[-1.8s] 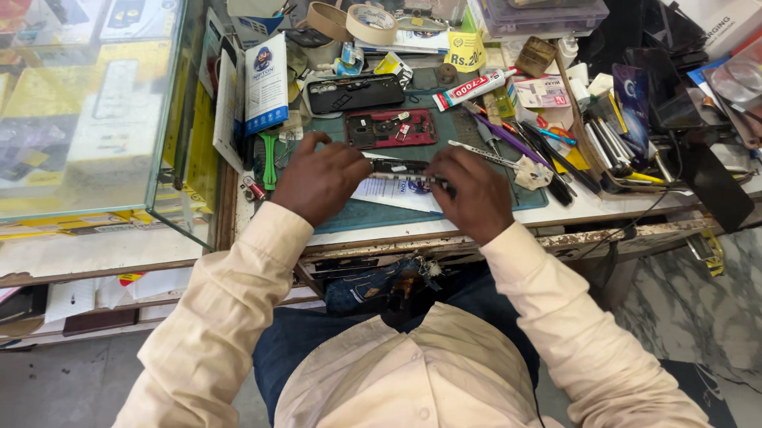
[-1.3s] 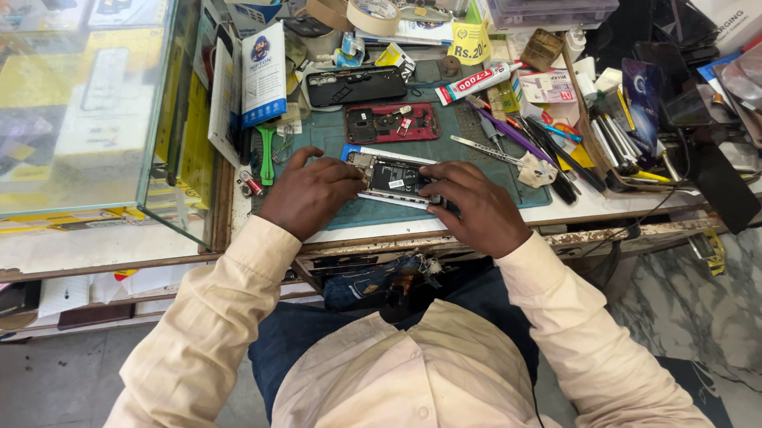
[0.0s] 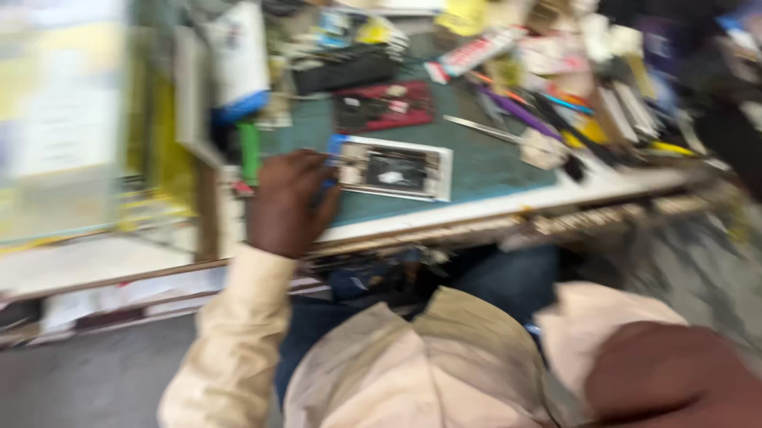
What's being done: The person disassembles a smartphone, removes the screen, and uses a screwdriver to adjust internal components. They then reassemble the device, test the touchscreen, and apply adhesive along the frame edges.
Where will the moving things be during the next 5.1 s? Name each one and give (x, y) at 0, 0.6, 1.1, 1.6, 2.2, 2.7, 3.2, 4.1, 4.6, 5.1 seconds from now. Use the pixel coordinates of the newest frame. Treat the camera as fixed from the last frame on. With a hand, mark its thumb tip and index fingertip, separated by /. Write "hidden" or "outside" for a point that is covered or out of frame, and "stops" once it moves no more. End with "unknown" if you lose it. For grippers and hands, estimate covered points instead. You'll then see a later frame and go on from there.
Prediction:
left hand: (336, 190)/(334, 171) (326, 183)/(330, 165) (325, 186)/(331, 162) stops
right hand: (572, 418)/(568, 393) (434, 158)/(433, 149) (447, 140)/(440, 139) (437, 153)/(432, 142) (407, 206)/(409, 137) (406, 201)/(400, 133) (404, 199)/(402, 136) (432, 208)/(427, 133) stops

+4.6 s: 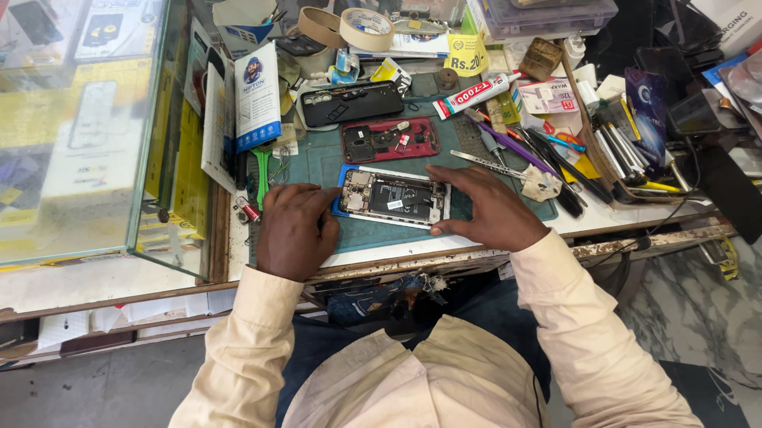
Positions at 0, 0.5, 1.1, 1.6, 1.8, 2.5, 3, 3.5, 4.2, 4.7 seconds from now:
left hand: (328, 217)/(337, 191) (328, 218)/(337, 195) (327, 217)/(337, 193) (328, 215)/(338, 193) (329, 215)/(338, 192) (348, 215)/(346, 202) stops
right hand: (434, 235)/(430, 169) (436, 233)/(428, 168) (436, 231)/(426, 170) (422, 232)/(414, 167) (410, 230)/(402, 169) (371, 198)/(375, 192) (370, 187)/(374, 181) (369, 185)/(374, 185) (365, 187)/(367, 183) (370, 214)/(378, 206)

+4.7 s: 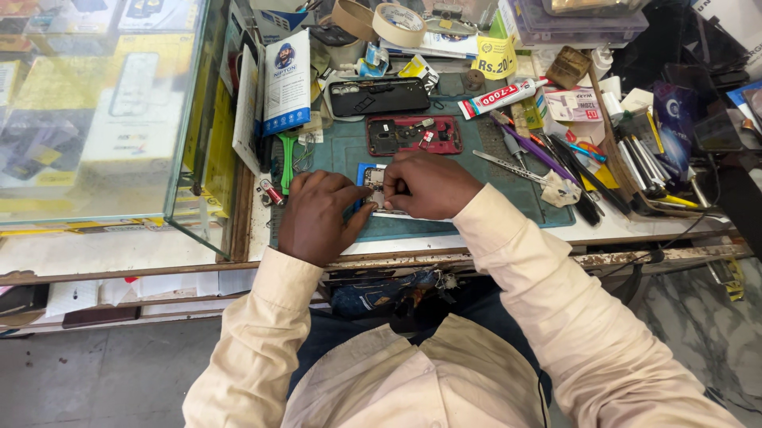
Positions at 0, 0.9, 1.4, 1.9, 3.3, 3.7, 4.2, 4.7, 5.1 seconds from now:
opened smartphone chassis with battery: (411, 193) (413, 193) (414, 193) (413, 193) (384, 137) (370, 130) (458, 156) (503, 182) (501, 193)
left hand: (370, 208)/(368, 193) (370, 208)/(369, 193) (371, 207)/(368, 195) (377, 219)/(368, 185) (375, 220)/(341, 143) (374, 219)/(365, 173) (378, 215)/(367, 165) (387, 220)/(398, 159) (389, 229)/(402, 166)
right hand: (390, 207)/(397, 199) (391, 204)/(397, 200) (442, 221)/(428, 170) (436, 225)/(423, 169) (414, 183)/(397, 120) (397, 177)/(380, 110) (476, 201)/(465, 135) (517, 225)/(510, 163) (517, 233)/(509, 173)

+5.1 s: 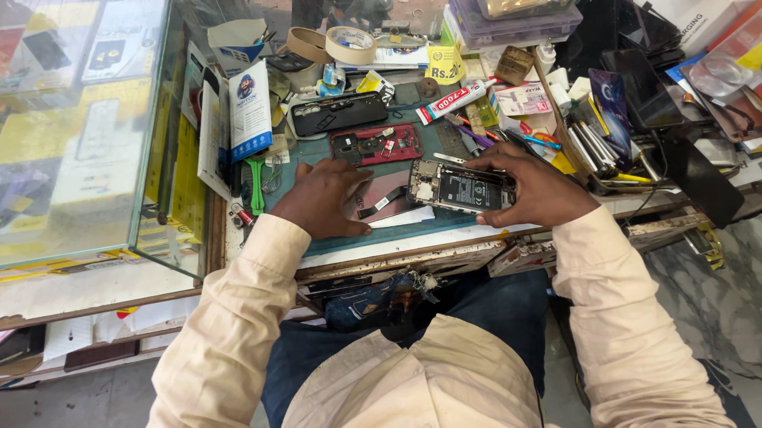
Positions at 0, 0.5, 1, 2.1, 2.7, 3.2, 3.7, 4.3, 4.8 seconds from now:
opened smartphone chassis with battery: (461, 189) (458, 191) (422, 208) (408, 205) (396, 204) (395, 199) (396, 200) (388, 193) (380, 207)
phone screen panel with flex cable: (383, 197) (360, 174) (341, 110) (365, 104) (363, 102) (353, 107) stops
white and blue packaging card: (383, 204) (360, 180) (343, 114) (363, 108) (361, 105) (351, 109) stops
left hand: (362, 236)/(368, 175) (345, 212)/(346, 153) (340, 139)/(323, 84) (363, 136)/(354, 82) (359, 130)/(355, 63) (361, 238)/(376, 175) (351, 219)/(350, 205) (353, 208)/(337, 199) (352, 205)/(343, 206)
right hand: (481, 226)/(465, 170) (481, 226)/(462, 171) (447, 240)/(428, 188) (432, 238)/(415, 186) (420, 235)/(402, 184) (419, 229)/(397, 183) (421, 231)/(407, 176) (426, 197)/(425, 184) (418, 199)/(417, 181)

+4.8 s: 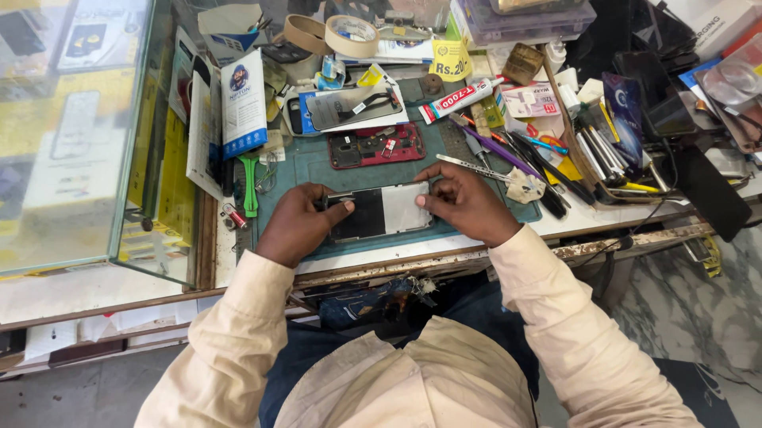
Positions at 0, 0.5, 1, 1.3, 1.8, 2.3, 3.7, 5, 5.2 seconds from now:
T-7000 adhesive tube: (456, 100) (456, 100) (456, 100) (456, 100) (456, 100) (468, 79) (441, 285) (421, 185) (394, 170)
left hand: (351, 208)/(341, 208) (351, 208)/(329, 201) (353, 208)/(337, 183) (363, 226)/(344, 204) (377, 248)/(354, 215) (306, 220)/(298, 193) (381, 264)/(374, 293) (324, 246)/(303, 261) (355, 272)/(325, 262)
right hand: (419, 203)/(418, 184) (415, 202)/(417, 181) (414, 207)/(414, 183) (430, 203)/(431, 179) (517, 97)/(505, 87) (489, 70)/(463, 57) (463, 291)/(440, 284) (430, 187)/(427, 191) (400, 169)/(400, 176)

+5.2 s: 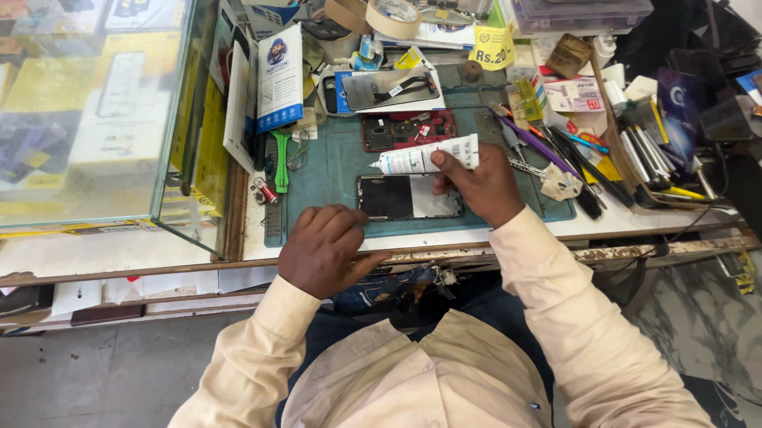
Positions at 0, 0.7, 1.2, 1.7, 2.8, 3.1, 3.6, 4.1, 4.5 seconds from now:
T-7000 adhesive tube: (429, 157) (418, 168) (416, 170) (416, 168) stops
right hand: (436, 156)/(434, 164) (425, 168)/(426, 175) (421, 171)/(424, 180) (421, 168)/(424, 177) (419, 167)/(422, 176) (419, 166)/(422, 174) (420, 168)/(424, 179) (420, 163)/(423, 173) (423, 163)/(426, 171)

